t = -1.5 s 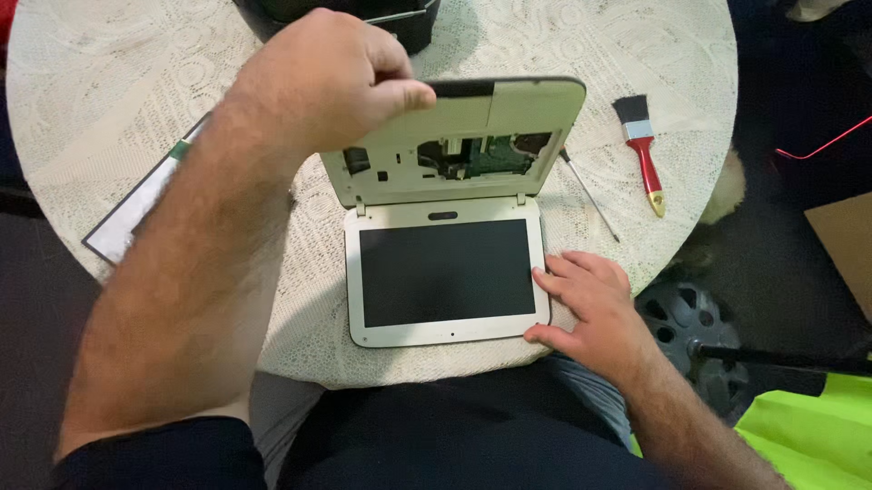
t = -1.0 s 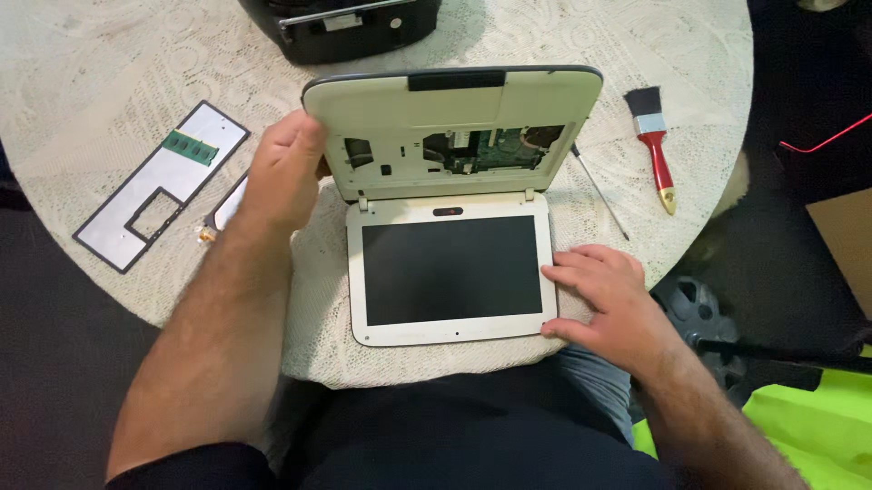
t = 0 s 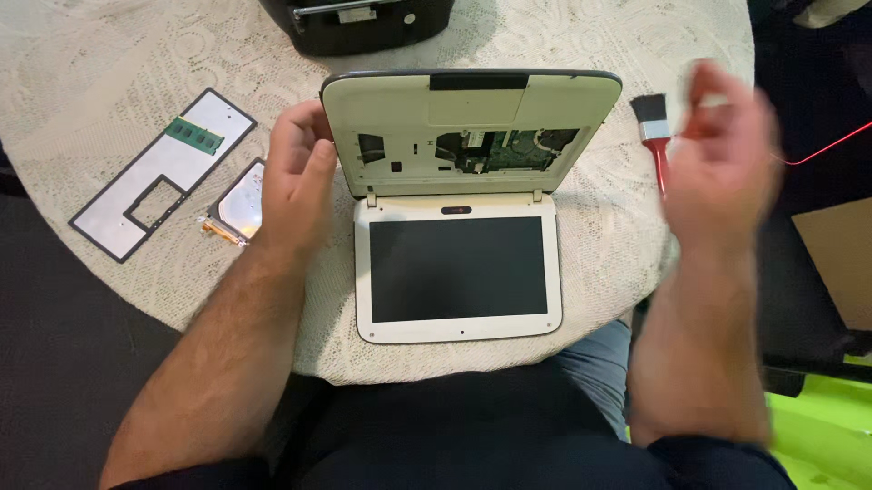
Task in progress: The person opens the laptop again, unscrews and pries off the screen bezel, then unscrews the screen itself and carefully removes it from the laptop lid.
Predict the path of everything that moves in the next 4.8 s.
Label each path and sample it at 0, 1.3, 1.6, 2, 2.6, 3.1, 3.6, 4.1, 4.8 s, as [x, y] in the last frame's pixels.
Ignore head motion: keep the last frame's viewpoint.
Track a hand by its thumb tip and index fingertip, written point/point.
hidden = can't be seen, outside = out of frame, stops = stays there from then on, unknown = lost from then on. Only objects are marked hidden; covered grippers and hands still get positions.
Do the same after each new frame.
orange-handled screwdriver: [698, 120] [622, 176] [623, 177] [623, 174] [632, 176] [629, 164] [607, 168] [603, 169] [603, 158]
left hand: [328, 142]/[333, 105] [359, 155]/[371, 150] [358, 154]/[372, 144] [360, 153]/[374, 142] [533, 250]/[557, 191] [580, 179]/[575, 188] [583, 196]/[580, 187] [581, 174]/[565, 181] [564, 182]/[564, 177]
right hand: [693, 150]/[707, 70] [602, 185]/[712, 148] [604, 184]/[712, 151] [620, 180]/[700, 146] [667, 187]/[674, 144] [664, 167]/[678, 118] [599, 177]/[626, 136] [572, 176]/[595, 157] [568, 176]/[597, 156]

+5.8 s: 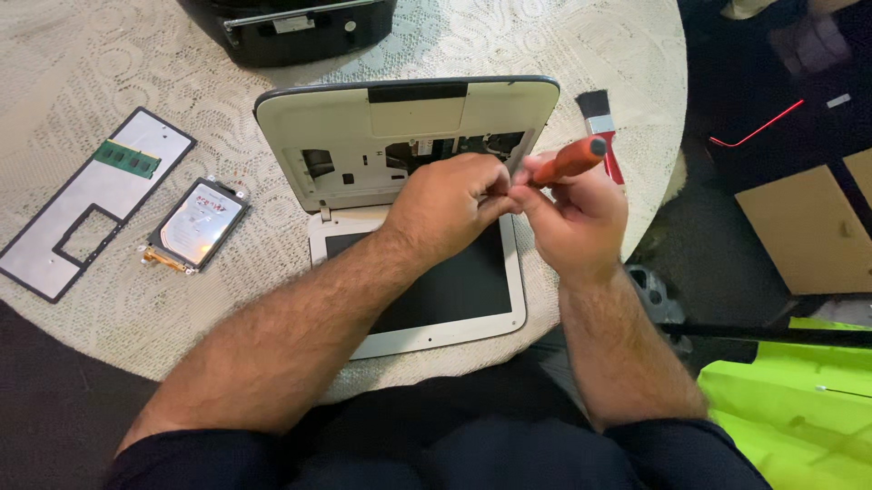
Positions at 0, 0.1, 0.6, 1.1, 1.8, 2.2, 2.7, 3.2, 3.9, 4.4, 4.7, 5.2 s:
orange-handled screwdriver: [548, 173] [554, 167] [551, 186] [553, 169] [590, 182] [590, 180] [598, 183] [616, 207] [591, 263] [491, 294] [544, 221] [573, 163]
small bezel screw: hidden hidden hidden hidden [482, 201] [479, 209] [475, 209] [460, 224] hidden hidden hidden hidden
left hand: [517, 198]/[505, 193] [515, 198]/[514, 192] [511, 206]/[497, 198] [508, 196]/[504, 193] [448, 241]/[441, 217] [453, 228]/[452, 206] [455, 229]/[453, 205] [469, 231]/[472, 220] [471, 239]/[476, 239] [477, 252]/[479, 259] [474, 244]/[475, 246] [463, 244]/[455, 241]
right hand: [508, 186]/[528, 166] [513, 180]/[533, 160] [506, 194]/[523, 181] [501, 204]/[522, 168] [544, 189]/[560, 154] [542, 193]/[561, 159] [548, 196]/[573, 161] [557, 215]/[595, 180] [549, 236]/[524, 228] [481, 245]/[482, 257] [540, 201]/[547, 207] [566, 156]/[563, 160]

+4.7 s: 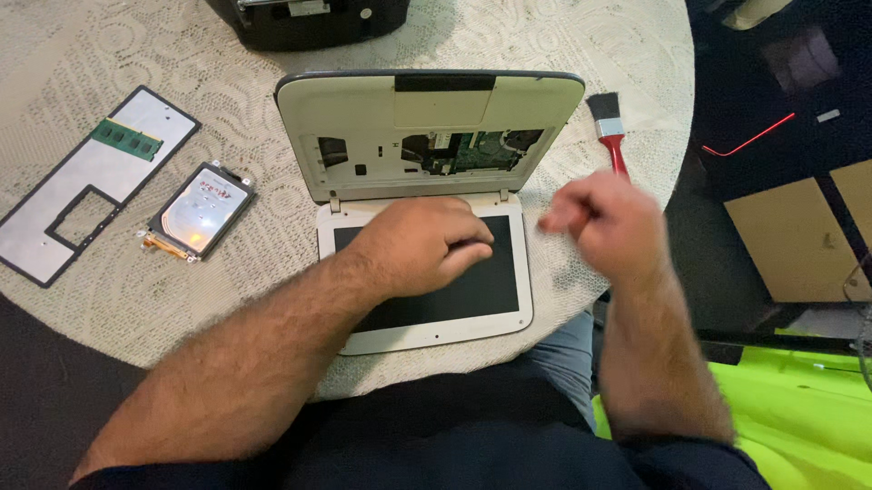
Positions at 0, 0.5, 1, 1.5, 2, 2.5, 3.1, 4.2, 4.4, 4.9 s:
orange-handled screwdriver: [559, 220] [584, 164] [623, 157] [671, 313] [639, 334] [624, 343] [619, 324] [618, 326] [617, 324] [611, 325]
left hand: [490, 241]/[490, 243] [478, 241]/[469, 237] [474, 255]/[470, 241] [468, 272]/[466, 255] [474, 270]/[464, 254] [510, 305]/[520, 281] [563, 322]/[569, 326] [564, 335]/[566, 329] [563, 335]/[553, 328] [567, 343]/[558, 334]
right hand: [555, 200]/[563, 207] [578, 157]/[575, 161] [612, 148]/[606, 144] [633, 320]/[614, 312] [597, 342]/[587, 330] [581, 354]/[570, 343] [616, 355]/[649, 303] [625, 341]/[645, 304] [617, 371]/[632, 301] [575, 338]/[611, 302]

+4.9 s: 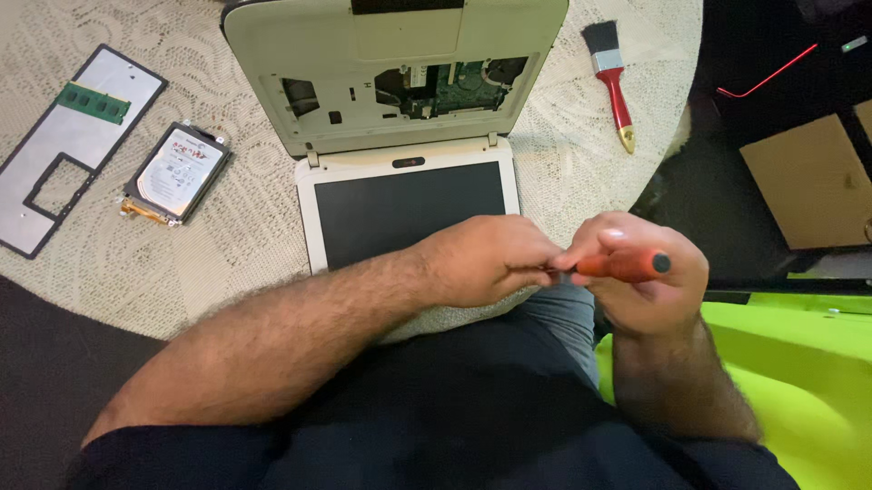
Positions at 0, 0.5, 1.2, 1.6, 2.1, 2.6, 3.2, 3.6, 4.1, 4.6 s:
orange-handled screwdriver: [602, 265] [600, 267] [606, 270] [605, 271] [609, 268] [539, 182] [409, 158] [404, 154] [439, 181] [515, 217]
left hand: [559, 288]/[550, 280] [557, 290]/[536, 268] [561, 289]/[541, 273] [552, 287]/[533, 269] [550, 283]/[541, 273] [543, 241]/[537, 242] [509, 185]/[513, 181] [504, 179]/[508, 177] [499, 191]/[504, 195] [502, 213]/[497, 215]
right hand: [564, 280]/[599, 237] [552, 279]/[569, 250] [552, 281]/[562, 255] [545, 289]/[550, 255] [559, 278]/[561, 257] [572, 249]/[571, 212] [549, 202]/[547, 187] [550, 181]/[554, 185] [562, 108]/[563, 104] [565, 106]/[564, 103]

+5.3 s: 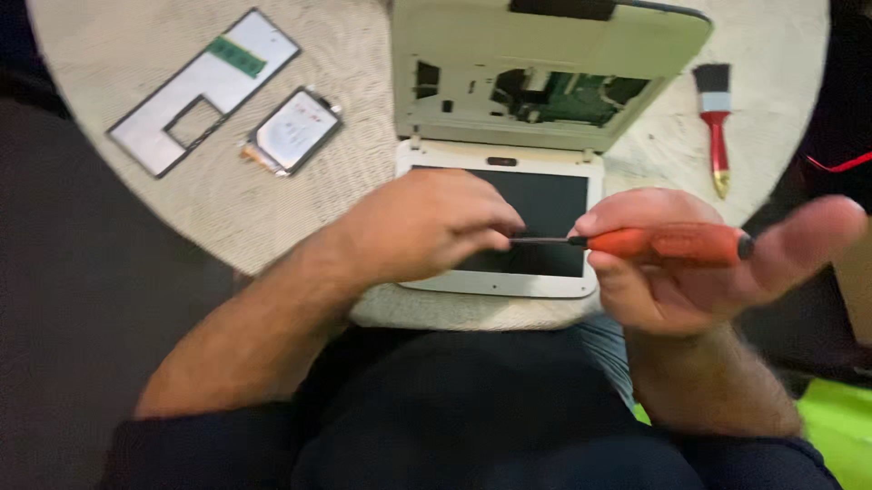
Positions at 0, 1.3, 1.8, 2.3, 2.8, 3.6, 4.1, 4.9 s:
orange-handled screwdriver: [620, 244] [438, 306] [407, 296] [391, 288] [408, 277] [407, 281] [398, 280] [406, 278]
left hand: [506, 244]/[520, 230] [386, 294]/[381, 289] [384, 292]/[389, 276] [401, 293]/[374, 307] [387, 307]/[393, 278] [409, 292]/[390, 283] [398, 283]/[386, 291] [404, 282]/[384, 287]
right hand: [595, 260]/[844, 235] [416, 313]/[428, 332] [391, 353]/[381, 322] [408, 294]/[347, 255] [372, 320]/[360, 263] [368, 304]/[364, 285] [370, 294]/[363, 290] [376, 301]/[362, 272]

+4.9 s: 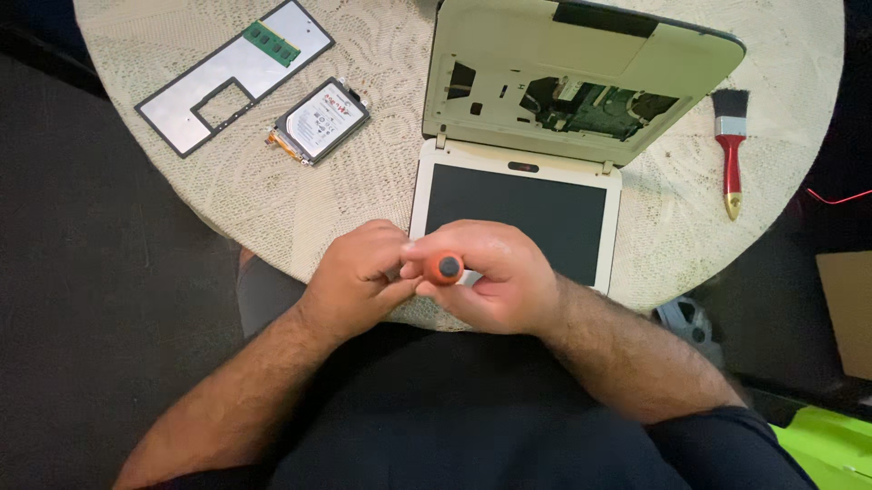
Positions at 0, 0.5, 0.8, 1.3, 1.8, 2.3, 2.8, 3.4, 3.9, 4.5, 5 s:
orange-handled screwdriver: [440, 268] [454, 255] [433, 236] [283, 206] [338, 186] [338, 175] [362, 178] [573, 296] [741, 326] [651, 232] [653, 229]
small bezel screw: hidden hidden hidden [437, 245] [480, 233] hidden hidden hidden hidden hidden hidden
left hand: [433, 274]/[413, 277] [432, 271]/[427, 274] [430, 269]/[428, 268] [406, 236]/[403, 238] [452, 219]/[446, 222] [436, 209]/[434, 208] [447, 217]/[448, 218] [489, 263]/[499, 270] [482, 294]/[500, 239] [470, 285]/[472, 286] [477, 288]/[477, 265]
right hand: [416, 285]/[404, 256] [422, 268]/[411, 248] [433, 264]/[421, 237] [462, 255]/[457, 224] [478, 237]/[476, 241] [718, 162]/[714, 166] [678, 155]/[697, 173] [785, 284]/[707, 233] [736, 369]/[714, 350] [617, 279]/[633, 233] [551, 302]/[557, 272]

